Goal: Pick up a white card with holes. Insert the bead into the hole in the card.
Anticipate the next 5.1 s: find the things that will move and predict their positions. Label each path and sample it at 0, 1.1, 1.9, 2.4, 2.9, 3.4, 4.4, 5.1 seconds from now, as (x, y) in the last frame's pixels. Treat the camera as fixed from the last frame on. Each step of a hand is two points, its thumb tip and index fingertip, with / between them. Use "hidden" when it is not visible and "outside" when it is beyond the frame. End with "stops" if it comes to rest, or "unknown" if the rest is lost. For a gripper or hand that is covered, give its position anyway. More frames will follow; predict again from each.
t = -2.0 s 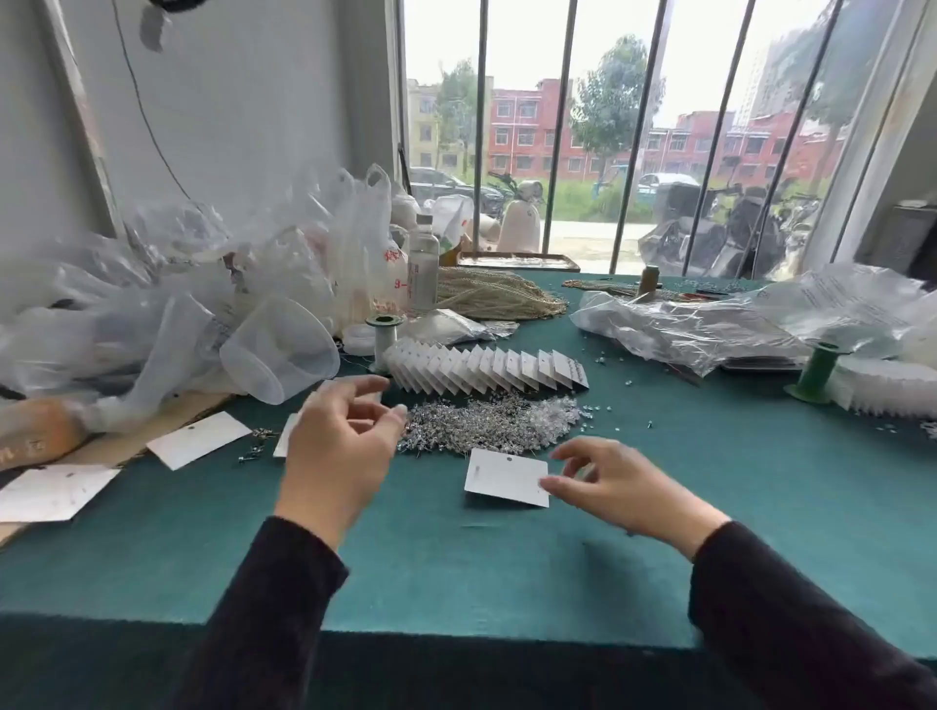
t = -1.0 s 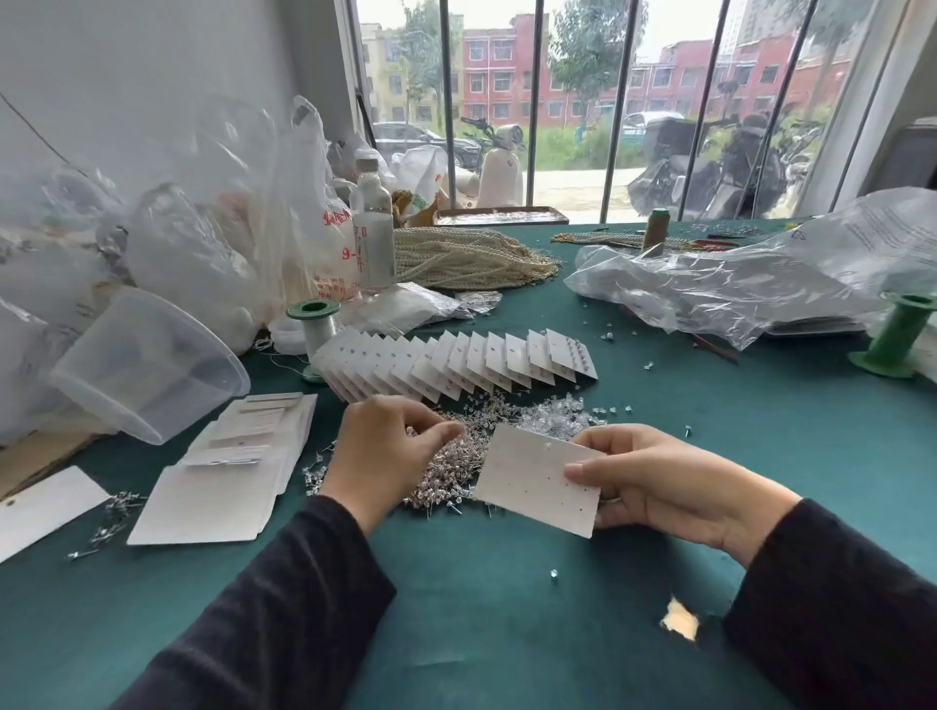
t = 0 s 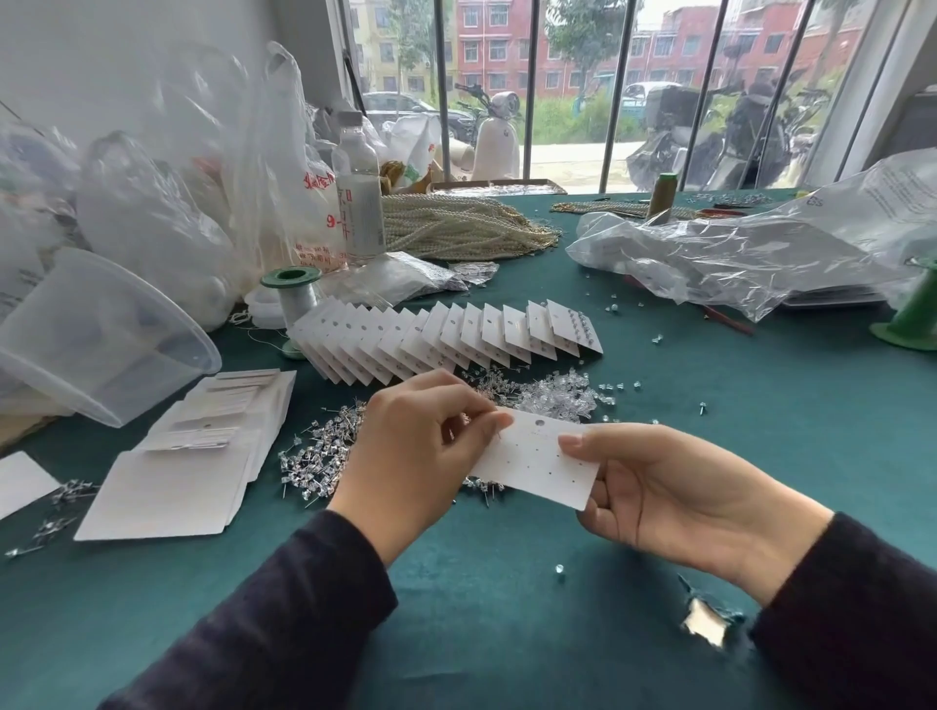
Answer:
white card with holes: (533, 458) (543, 430) (472, 395) (505, 417) (487, 410) (495, 415) (484, 414) (481, 410)
left hand: (509, 410)/(501, 414) (522, 440)/(517, 425) (476, 417)/(481, 416) (503, 433)/(515, 438) (487, 428)/(495, 426) (496, 429)/(507, 428) (492, 427)/(510, 428) (486, 428)/(506, 429)
right hand: (564, 458)/(526, 442) (588, 391)/(564, 416) (576, 403)/(567, 399) (562, 407)/(550, 403) (564, 385)/(567, 391) (572, 368)/(567, 362) (509, 434)/(494, 444) (498, 442)/(495, 449)

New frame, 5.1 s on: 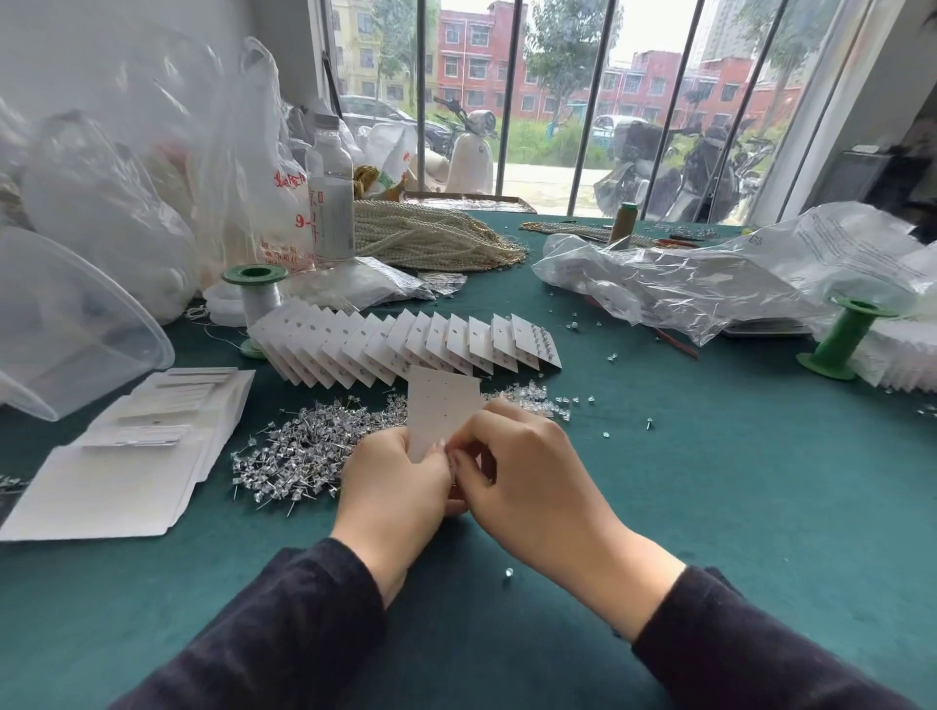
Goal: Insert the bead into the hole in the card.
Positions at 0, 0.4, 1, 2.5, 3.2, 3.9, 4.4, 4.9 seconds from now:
white card with holes: (442, 417) (444, 415) (444, 416) (451, 405) (441, 401) (434, 397) (434, 405) (437, 405)
left hand: (446, 435)/(465, 437) (446, 436)/(463, 437) (447, 437)/(457, 444) (466, 417)/(466, 457) (452, 422)/(471, 443) (442, 417)/(465, 420) (441, 427)/(463, 436) (444, 424)/(468, 439)
right hand: (456, 449)/(453, 455) (455, 445)/(467, 462) (454, 436)/(458, 451) (458, 412)/(471, 437) (449, 442)/(456, 440) (450, 426)/(452, 434) (452, 433)/(446, 445) (446, 431)/(449, 447)

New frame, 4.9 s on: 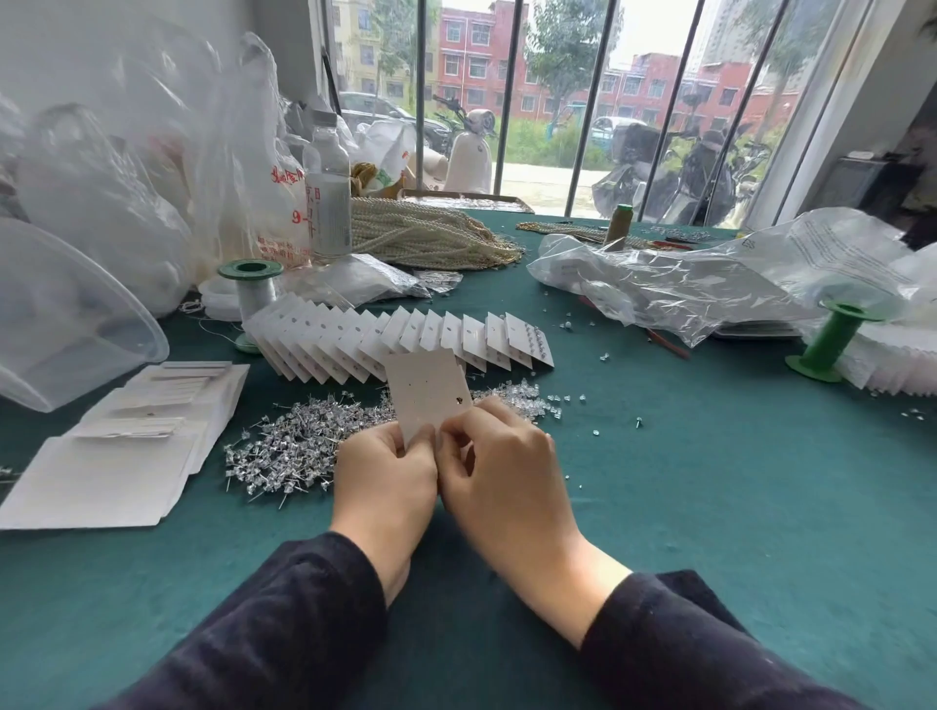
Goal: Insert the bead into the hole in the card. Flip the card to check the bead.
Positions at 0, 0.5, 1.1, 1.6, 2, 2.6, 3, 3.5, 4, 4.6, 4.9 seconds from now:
white card with holes: (429, 401) (430, 399) (500, 352) (534, 339) (512, 363) (486, 390) (474, 408) (469, 416) (470, 418) (471, 417) (456, 393)
left hand: (436, 420)/(459, 435) (433, 422)/(455, 431) (445, 365)/(450, 357) (421, 416)/(416, 417) (419, 411)/(412, 408) (441, 380)/(442, 353) (465, 390)/(476, 378) (448, 389)/(464, 377) (440, 402)/(455, 391) (467, 410)/(459, 399) (447, 413)/(456, 383)
right hand: (438, 427)/(440, 443) (437, 422)/(439, 437) (510, 382)/(501, 384) (529, 361)/(533, 354) (509, 387)/(484, 367) (488, 414)/(458, 388) (474, 432)/(440, 408) (480, 421)/(448, 411) (486, 426)/(450, 414) (483, 420)/(448, 414) (503, 373)/(451, 397)

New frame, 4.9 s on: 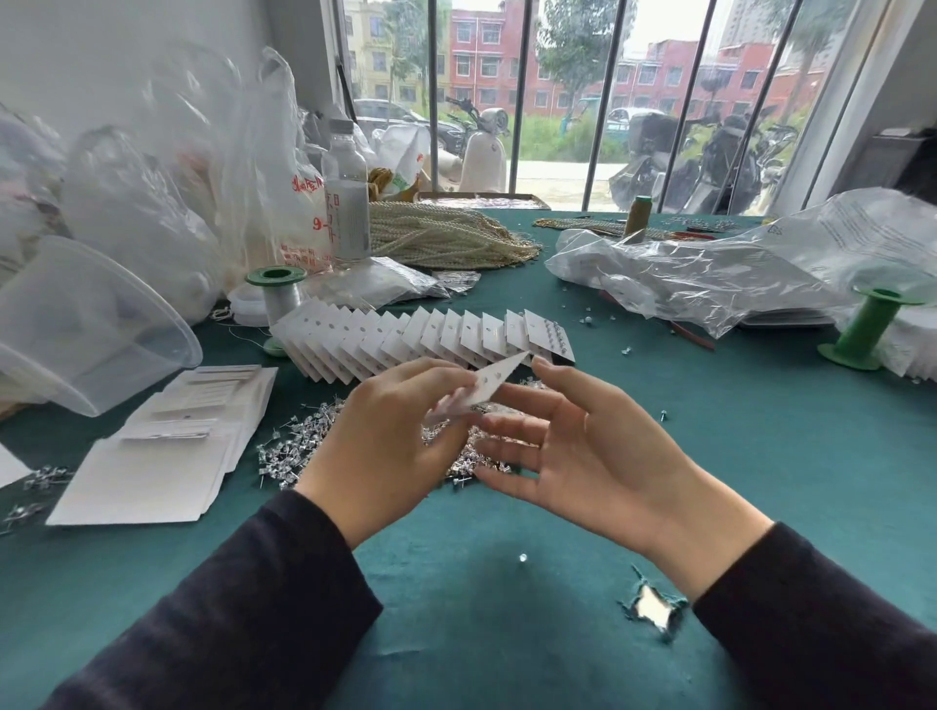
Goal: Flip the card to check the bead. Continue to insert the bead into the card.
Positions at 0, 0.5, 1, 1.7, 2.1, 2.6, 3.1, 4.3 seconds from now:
white card with holes: (477, 389) (425, 391) (453, 421) (474, 445) (465, 446) (466, 450) (461, 445) (550, 391)
left hand: (469, 408)/(477, 379) (420, 382)/(420, 375) (447, 412)/(447, 399) (473, 435)/(481, 430) (468, 441)/(484, 429) (465, 446)/(491, 434) (456, 446)/(481, 434) (455, 430)/(445, 435)
right hand: (523, 368)/(473, 392) (564, 430)/(563, 431) (557, 392)/(558, 408) (481, 427)/(480, 431) (476, 435)/(485, 446) (486, 442)/(490, 461) (473, 432)/(474, 441) (536, 394)/(533, 375)

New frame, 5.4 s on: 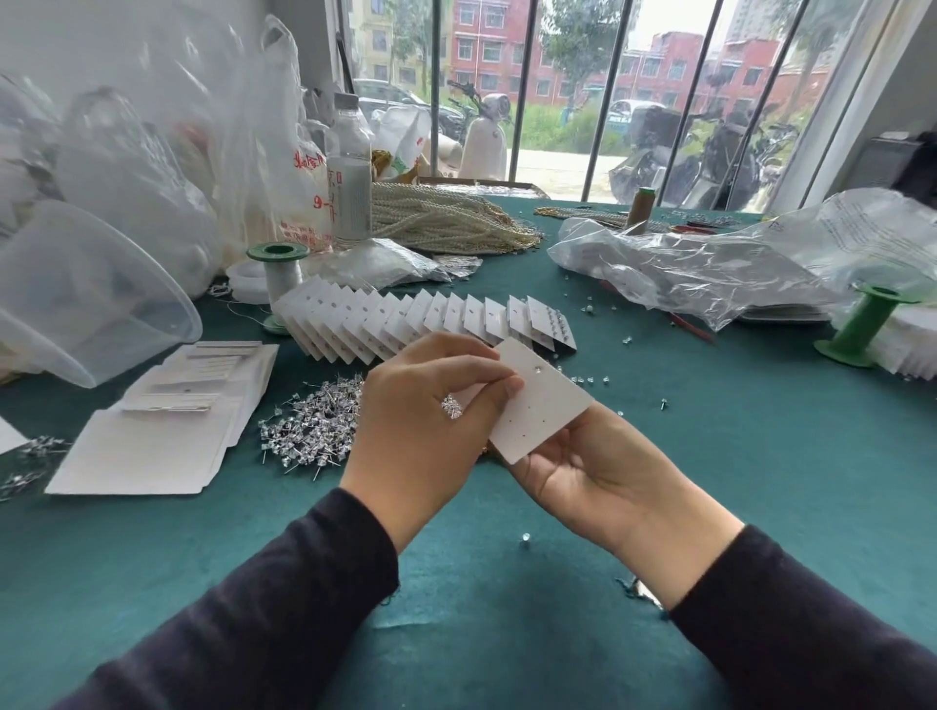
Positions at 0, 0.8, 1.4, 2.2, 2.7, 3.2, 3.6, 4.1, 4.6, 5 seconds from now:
white card with holes: (533, 401) (513, 403) (519, 407) (446, 365) (456, 391) (467, 420) (469, 429) (485, 447) stops
left hand: (515, 375)/(521, 371) (506, 363)/(509, 372) (513, 367)/(506, 379) (436, 347)/(442, 356) (449, 374)/(449, 375) (459, 403)/(457, 402) (461, 417)/(459, 415) (478, 430)/(479, 430) (480, 429)/(487, 431) (476, 431)/(481, 440)
right hand: (521, 388)/(490, 372) (487, 405)/(445, 386) (500, 405)/(445, 373) (572, 396)/(568, 376) (545, 408)/(510, 399) (529, 388)/(534, 403) (552, 389)/(525, 386) (553, 389)/(540, 386) (511, 410)/(506, 403) (479, 431)/(483, 433)

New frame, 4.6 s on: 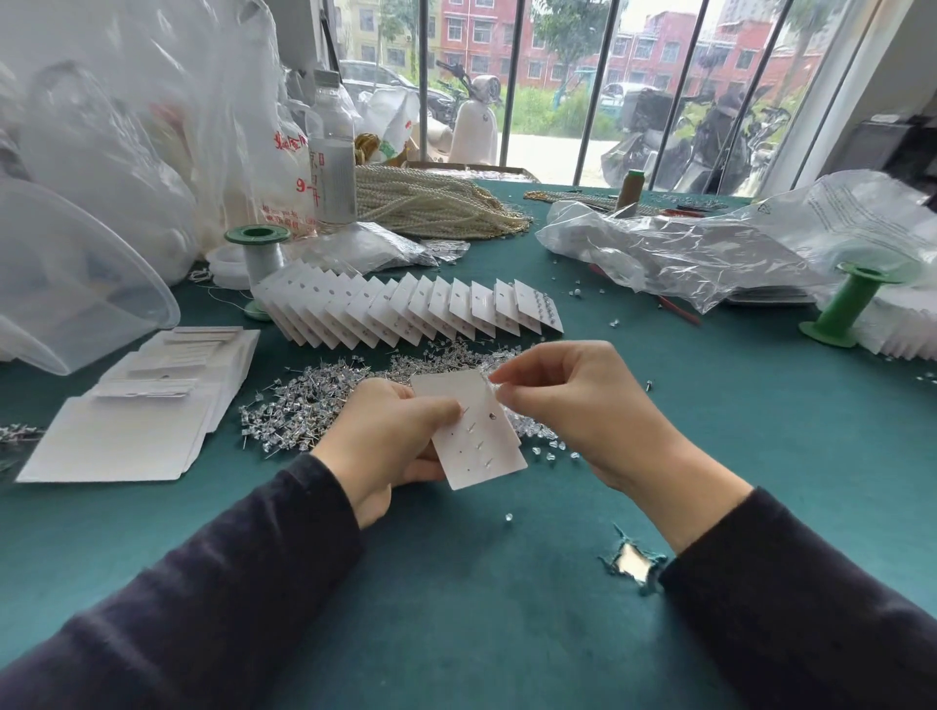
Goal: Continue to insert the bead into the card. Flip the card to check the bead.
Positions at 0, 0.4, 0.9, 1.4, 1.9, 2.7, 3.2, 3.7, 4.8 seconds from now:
white card with holes: (468, 427) (468, 432) (466, 434) (468, 437) (465, 430) (460, 423) (484, 378) (532, 352) (514, 376)
left hand: (464, 411)/(471, 413) (460, 414)/(465, 422) (459, 417)/(457, 421) (460, 418)/(455, 431) (458, 403)/(448, 418) (452, 388)/(438, 433) (484, 318)/(481, 376) (427, 382)/(422, 382) (457, 361)/(458, 357)
right hand: (494, 392)/(489, 385) (463, 413)/(467, 415) (465, 412)/(464, 418) (467, 416)/(462, 418) (464, 409)/(458, 411) (467, 401)/(463, 419) (497, 358)/(492, 364) (521, 349)/(506, 338) (497, 376)/(474, 363)

